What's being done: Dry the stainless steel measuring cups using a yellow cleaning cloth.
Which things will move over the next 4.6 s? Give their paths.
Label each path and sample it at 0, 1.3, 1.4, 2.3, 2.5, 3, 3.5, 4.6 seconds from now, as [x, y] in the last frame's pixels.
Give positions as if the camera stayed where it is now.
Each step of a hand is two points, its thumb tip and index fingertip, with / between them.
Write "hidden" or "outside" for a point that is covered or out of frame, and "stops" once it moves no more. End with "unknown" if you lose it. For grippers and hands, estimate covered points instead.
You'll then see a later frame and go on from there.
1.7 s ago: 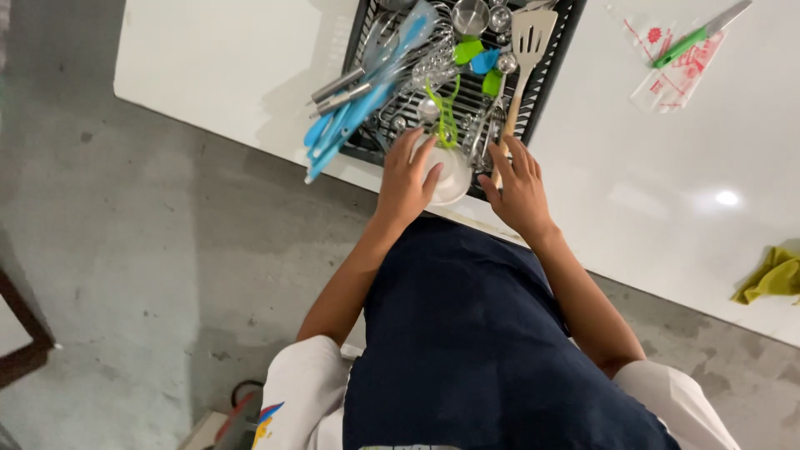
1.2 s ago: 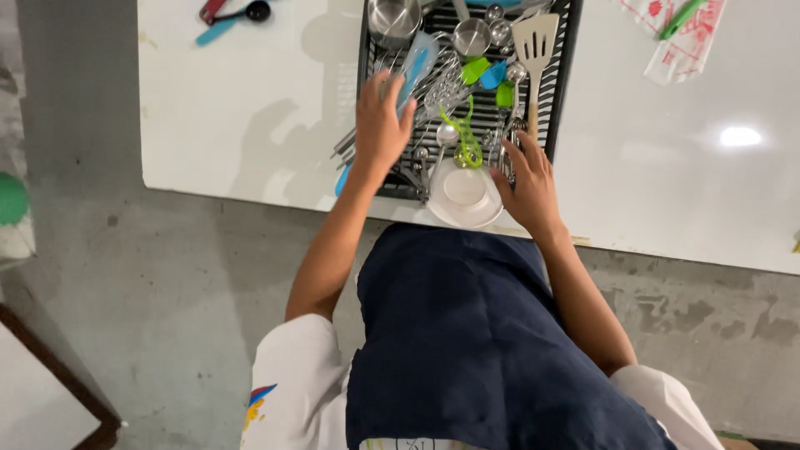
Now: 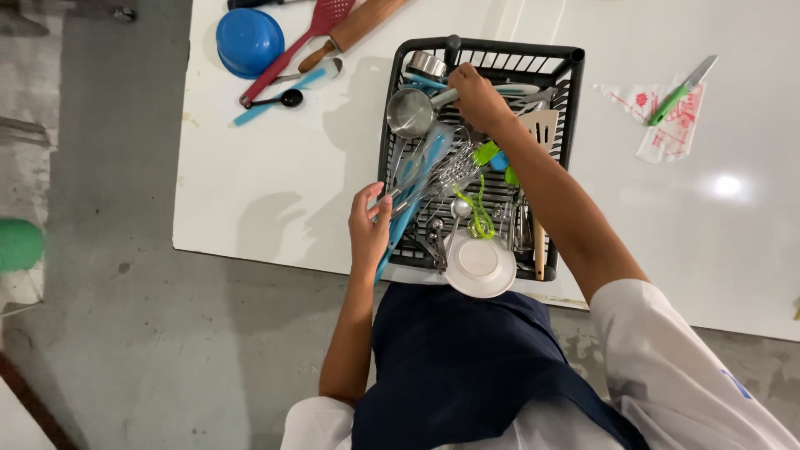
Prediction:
stainless steel measuring cup set: [415, 105] [519, 176] [560, 196] [656, 287] [641, 281] [659, 274] [644, 272] [797, 302]
yellow cleaning cloth: [796, 307] [796, 307] [796, 307] [796, 307] [796, 307] [796, 307] outside outside
left hand: [388, 196]/[379, 183] [510, 237]/[501, 206] [532, 257]/[528, 214] [615, 309]/[595, 237] [617, 299]/[587, 229] [603, 262]/[597, 226] [582, 257]/[580, 222] [707, 271]/[718, 226]
right hand: [456, 105]/[452, 88] [540, 199]/[543, 197] [565, 219]/[567, 218] [620, 292]/[618, 281] [600, 292]/[600, 277] [683, 274]/[695, 270] [720, 246]/[711, 250] [730, 236]/[717, 216]

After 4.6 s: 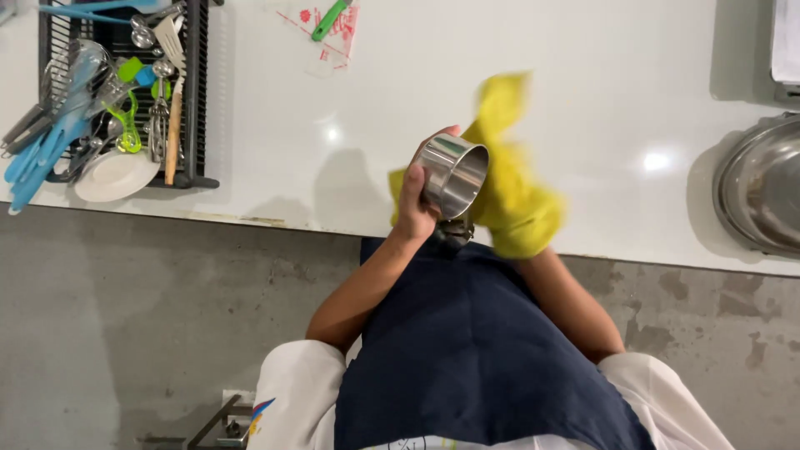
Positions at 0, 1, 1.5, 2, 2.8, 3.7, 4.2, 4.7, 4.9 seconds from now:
stainless steel measuring cup set: [452, 179] [417, 161] [406, 160] [435, 167] [452, 184] [468, 200] [472, 197] [467, 198] [466, 193]
yellow cleaning cloth: [508, 181] [513, 202] [561, 179] [504, 199] [506, 239] [530, 220] [535, 212] [526, 222] [512, 231]
left hand: [414, 170]/[457, 129] [373, 145]/[407, 121] [364, 147]/[397, 122] [411, 157]/[437, 132] [441, 188]/[449, 145] [465, 217]/[460, 164] [469, 201]/[467, 155] [452, 204]/[469, 163] [450, 189]/[465, 155]
right hand: [505, 142]/[498, 126] [501, 159]/[506, 143] [499, 166]/[510, 149] [457, 194]/[455, 161] [435, 243]/[442, 196] [474, 240]/[471, 209] [459, 234]/[457, 195] [458, 244]/[459, 211] [450, 245]/[463, 207]

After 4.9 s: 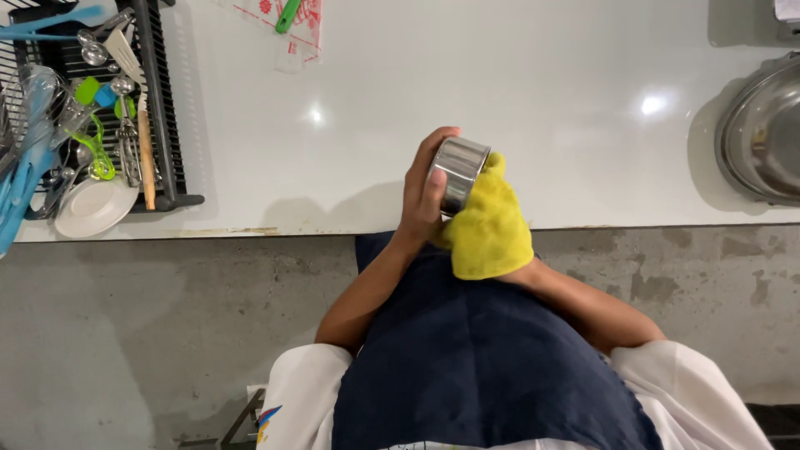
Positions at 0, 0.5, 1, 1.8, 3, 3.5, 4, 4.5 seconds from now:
stainless steel measuring cup set: [458, 174] [459, 164] [471, 171] [459, 187] [440, 188] [447, 188] [444, 188] [450, 193]
yellow cleaning cloth: [489, 224] [482, 205] [495, 196] [487, 211] [495, 215] [494, 204] [488, 206] [479, 224]
left hand: [439, 171]/[455, 132] [442, 163]/[445, 129] [459, 183]/[448, 137] [478, 235]/[467, 170] [419, 162]/[456, 168] [432, 171]/[458, 162] [419, 168]/[451, 161] [440, 194]/[448, 155]
right hand: [445, 230]/[456, 189] [439, 204]/[446, 177] [467, 218]/[464, 179] [479, 205]/[475, 192] [443, 251]/[450, 215] [441, 222]/[442, 202] [443, 237]/[439, 200] [457, 266]/[445, 228]

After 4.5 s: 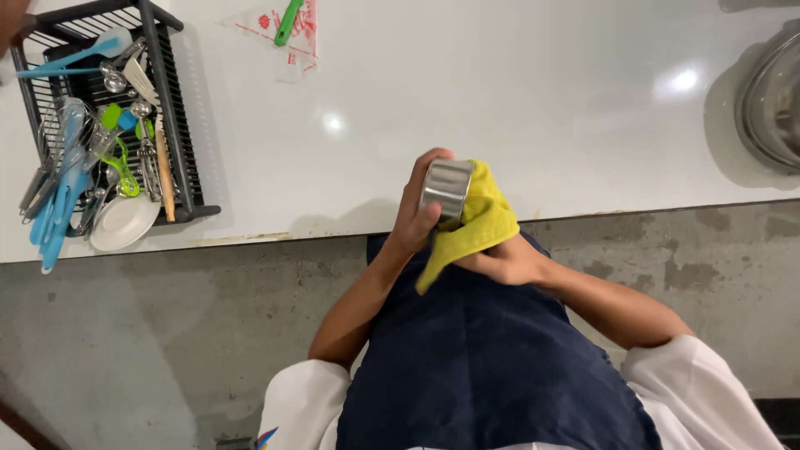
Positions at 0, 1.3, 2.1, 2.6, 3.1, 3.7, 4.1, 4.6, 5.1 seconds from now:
stainless steel measuring cup set: [446, 190] [472, 179] [451, 160] [433, 158] [435, 160] [446, 148] [459, 157] [472, 195] [456, 177]
yellow cleaning cloth: [478, 219] [523, 168] [563, 153] [488, 208] [488, 181] [489, 202] [501, 176] [494, 157] [499, 155]
left hand: [433, 191]/[445, 152] [478, 225]/[462, 203] [445, 176]/[447, 192] [423, 207]/[432, 211] [441, 183]/[442, 202] [437, 175]/[449, 152] [453, 174]/[478, 163] [463, 204]/[475, 195] [396, 152]/[424, 151]
right hand: [457, 263]/[444, 225] [502, 177]/[505, 152] [539, 157]/[535, 158] [439, 225]/[441, 174] [445, 190]/[454, 146] [446, 199]/[454, 163] [447, 192]/[465, 130] [482, 136]/[473, 123] [504, 166]/[502, 147]

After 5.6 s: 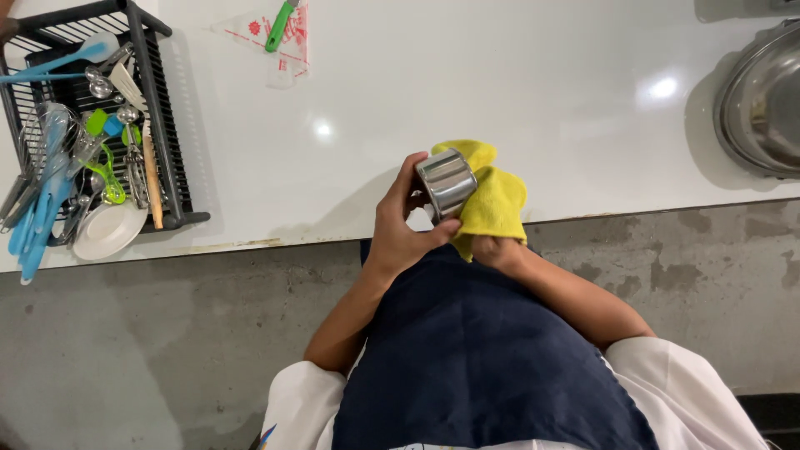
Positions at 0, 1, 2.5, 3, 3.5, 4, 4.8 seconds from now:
stainless steel measuring cup set: [446, 183] [434, 198] [424, 178] [430, 194] [436, 194] [420, 190] [407, 169]
yellow cleaning cloth: [488, 198] [472, 215] [461, 208] [473, 217] [484, 185] [532, 186] [479, 228]
left hand: [457, 221]/[426, 150] [412, 205]/[424, 152] [390, 162]/[435, 153] [399, 188]/[431, 160] [406, 175]/[441, 179] [357, 161]/[427, 141] [362, 146]/[412, 132]
right hand: [476, 218]/[459, 211] [443, 269]/[429, 239] [441, 245]/[428, 219] [451, 239]/[442, 217] [445, 185]/[443, 147] [504, 199]/[511, 189] [466, 217]/[446, 202]

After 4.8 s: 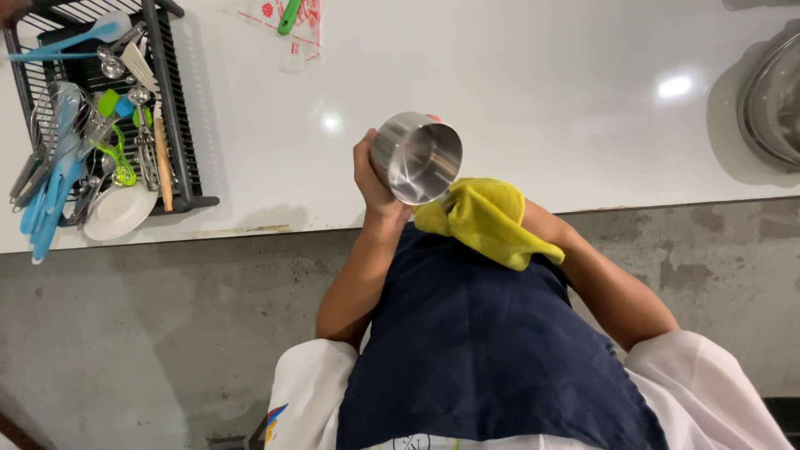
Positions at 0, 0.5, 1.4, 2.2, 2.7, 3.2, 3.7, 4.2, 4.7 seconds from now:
stainless steel measuring cup set: [416, 159] [432, 157] [436, 166] [446, 183] [453, 193] [448, 162] [445, 176] [457, 189] [443, 158]
yellow cleaning cloth: [488, 220] [494, 218] [481, 154] [493, 205] [495, 233] [486, 200] [509, 186] [507, 176] [503, 187]
left hand: [370, 134]/[422, 121] [377, 141]/[426, 135] [427, 156]/[430, 127] [442, 203]/[438, 146] [444, 210]/[451, 157] [479, 189]/[436, 142] [400, 170]/[428, 119] [441, 162]/[451, 158] [430, 154]/[433, 115]
right hand: [474, 209]/[454, 194] [465, 221]/[455, 202] [444, 217]/[434, 185] [462, 229]/[455, 197] [474, 225]/[456, 188] [469, 210]/[472, 176] [449, 193]/[473, 143] [470, 193]/[464, 159] [441, 209]/[453, 134]

